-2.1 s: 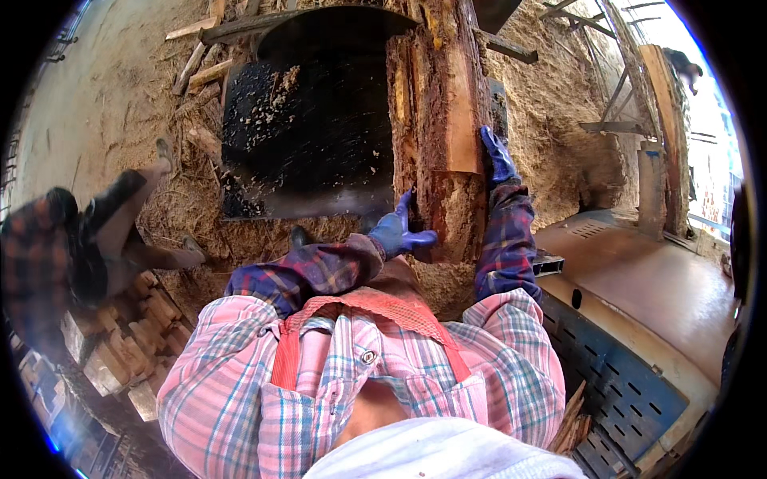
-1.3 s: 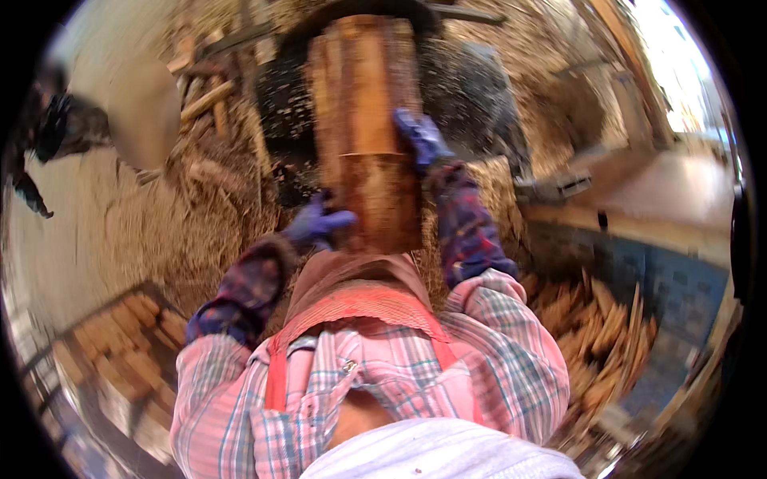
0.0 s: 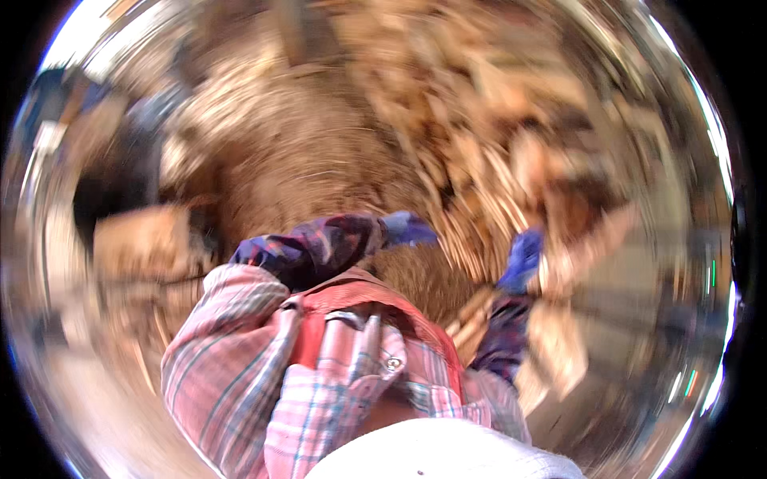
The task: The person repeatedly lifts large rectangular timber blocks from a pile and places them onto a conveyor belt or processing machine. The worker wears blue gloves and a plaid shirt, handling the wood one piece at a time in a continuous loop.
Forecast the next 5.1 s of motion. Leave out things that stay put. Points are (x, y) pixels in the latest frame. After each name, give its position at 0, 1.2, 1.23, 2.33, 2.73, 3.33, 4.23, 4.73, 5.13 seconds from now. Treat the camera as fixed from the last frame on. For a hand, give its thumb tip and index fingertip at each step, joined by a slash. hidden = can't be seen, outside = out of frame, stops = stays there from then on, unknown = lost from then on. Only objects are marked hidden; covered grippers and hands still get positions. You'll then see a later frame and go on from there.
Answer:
thick sawn timber block: hidden (176, 123) (181, 123) (150, 240) (216, 307) (397, 472) outside (341, 478) hidden
thick bark-edged timber block: (144, 243) (144, 243) (144, 243) (163, 270) (229, 335) (396, 455) outside outside hidden
left hand: (434, 236)/(433, 238) (187, 145)/(185, 158) (190, 143)/(190, 153) (189, 291)/(182, 279) (260, 331)/(277, 321) (411, 407)/(406, 411) outside (304, 414)/(307, 414) (228, 336)/(236, 335)
right hand: (523, 240)/(530, 234) (219, 122)/(219, 131) (228, 122)/(228, 130) (142, 218)/(148, 223) (154, 314)/(163, 317) (367, 476)/outside (348, 462)/(359, 459) (253, 376)/(260, 367) (197, 267)/(203, 266)

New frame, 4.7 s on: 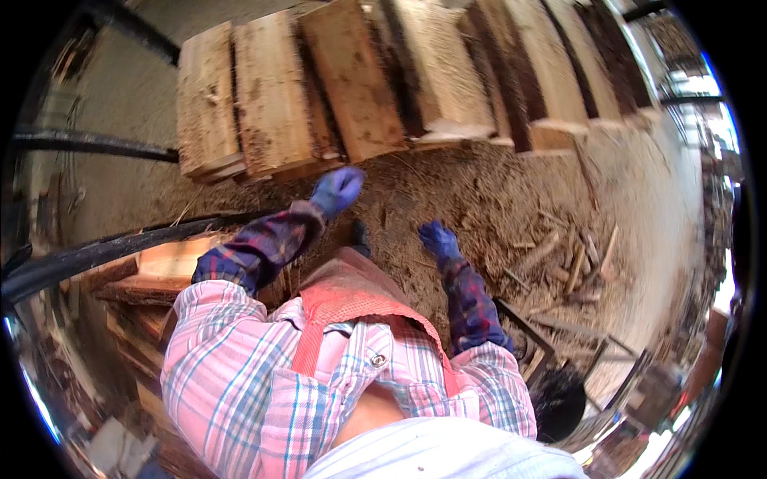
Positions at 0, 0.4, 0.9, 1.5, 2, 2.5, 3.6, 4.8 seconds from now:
left hand: (358, 184)/(359, 178) (431, 278)/(425, 272) (452, 368)/(450, 364) (534, 420)/(531, 420) (542, 437)/(535, 438) (548, 430)/(541, 427) (451, 441)/(450, 436) (514, 412)/(512, 406)
right hand: (432, 220)/(423, 222) (446, 341)/(441, 338) (435, 427)/(436, 419) (501, 454)/(501, 453) (543, 437)/(541, 433) (534, 440)/(528, 444) (440, 463)/(442, 459) (526, 457)/(526, 456)

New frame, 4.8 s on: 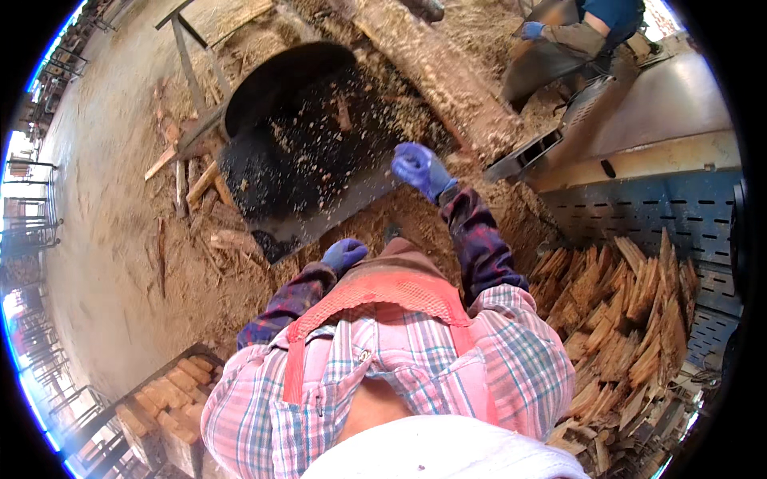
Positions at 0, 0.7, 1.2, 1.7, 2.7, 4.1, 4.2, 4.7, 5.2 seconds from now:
wide sawdust-covered slab: (449, 84) (447, 89) (441, 94) (449, 92) (437, 97) (482, 342) (532, 399) hidden hidden
left hand: (366, 252)/(363, 255) (368, 238)/(367, 246) (368, 234)/(369, 239) (369, 238)/(368, 242) (400, 225)/(399, 234) (450, 264)/(462, 259) (534, 329)/(539, 319) (471, 340)/(473, 333) (343, 190)/(359, 194)
right hand: (397, 165)/(397, 156) (482, 97)/(501, 96) (483, 93)/(492, 100) (477, 90)/(487, 95) (463, 99)/(481, 96) (459, 379)/(478, 367) (492, 418)/(502, 411) (493, 375)/(492, 367) (417, 111)/(436, 105)

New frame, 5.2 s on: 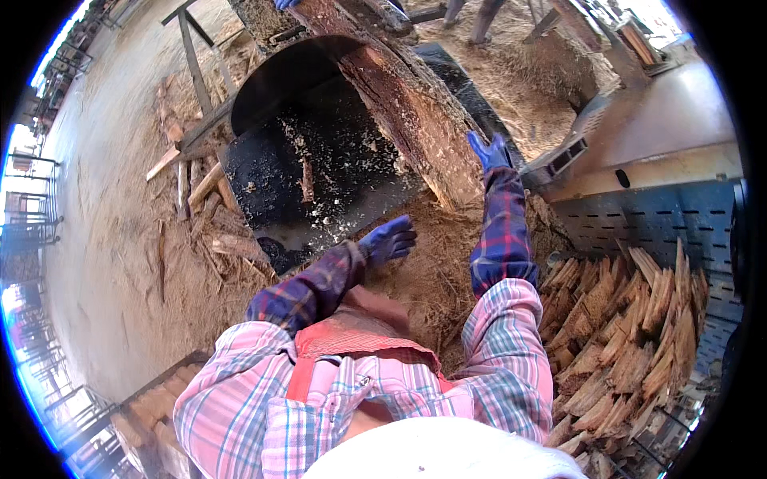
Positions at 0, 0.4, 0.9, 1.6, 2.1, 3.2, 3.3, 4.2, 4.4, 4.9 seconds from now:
rough bark slab: (413, 120) (384, 190) (544, 434) hidden hidden hidden hidden hidden hidden hidden
reddish bark slab: hidden hidden hidden (460, 103) (389, 128) hidden hidden hidden hidden hidden
pale offcut slabs: hidden hidden hidden hidden hidden (492, 285) (492, 285) (443, 282) (475, 412) outside
left hand: (397, 220)/(411, 225) (382, 257)/(397, 265) (571, 406)/(574, 402) (407, 262)/(414, 267) (406, 204)/(420, 212) (502, 394)/(509, 382) (454, 317)/(456, 313) (365, 212)/(376, 215) (417, 265)/(428, 265) outside
right hand: (468, 139)/(484, 133) (435, 242)/(436, 237) (499, 462)/(506, 451) (473, 217)/(476, 209) (443, 145)/(469, 148) outside (484, 407)/(483, 405) (433, 319)/(433, 304) (445, 427)/(452, 415) outside

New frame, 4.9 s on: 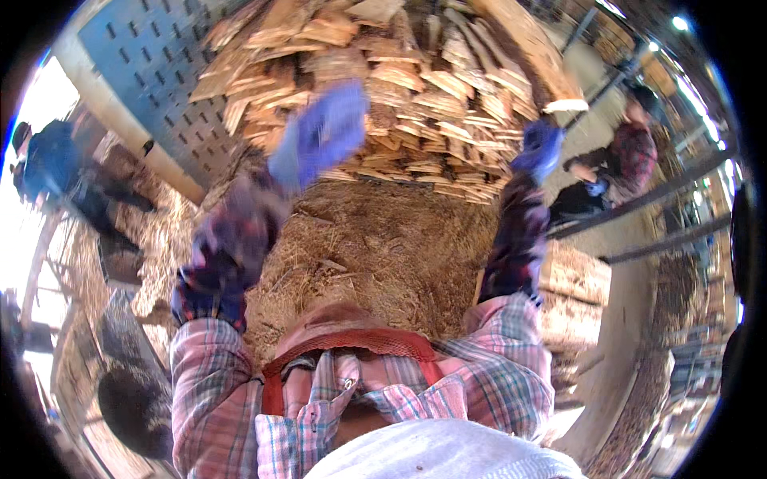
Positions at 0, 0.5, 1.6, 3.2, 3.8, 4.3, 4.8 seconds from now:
bundle of orange-streaked slabs: hidden hidden hidden (107, 319) (103, 335) (119, 372) (149, 411)
left hand: (344, 138)/(347, 103) (199, 398)/(204, 400) (209, 397)/(218, 397) (123, 322)/(127, 340) (118, 328)/(128, 348) (146, 369)/(147, 387) (181, 414)/(178, 424)
right hand: (540, 132)/(532, 125) (220, 314)/(221, 316) (207, 390)/(211, 388) (95, 288)/(95, 291) (89, 296)/(92, 299) (99, 343)/(105, 342) (123, 388)/(127, 387)

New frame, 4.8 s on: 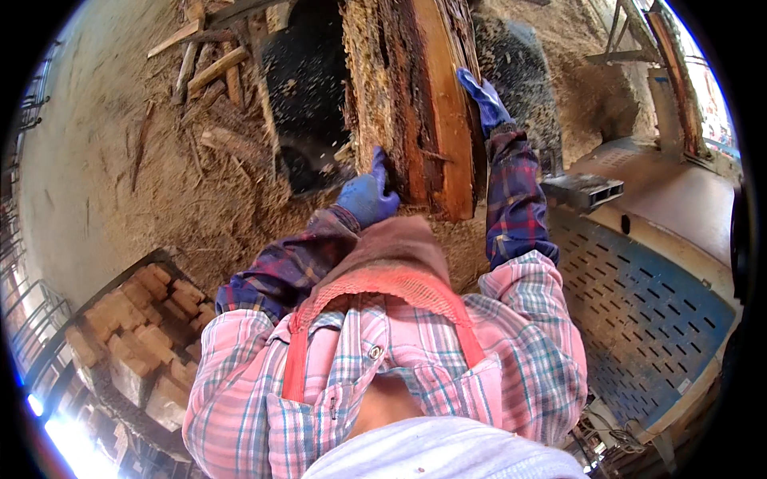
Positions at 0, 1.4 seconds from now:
bundle of orange-streaked slabs: (410, 102) (319, 103)
left hand: (392, 195)/(371, 150) (351, 43)/(327, 62)
right hand: (467, 78)/(458, 69) (208, 129)/(271, 182)

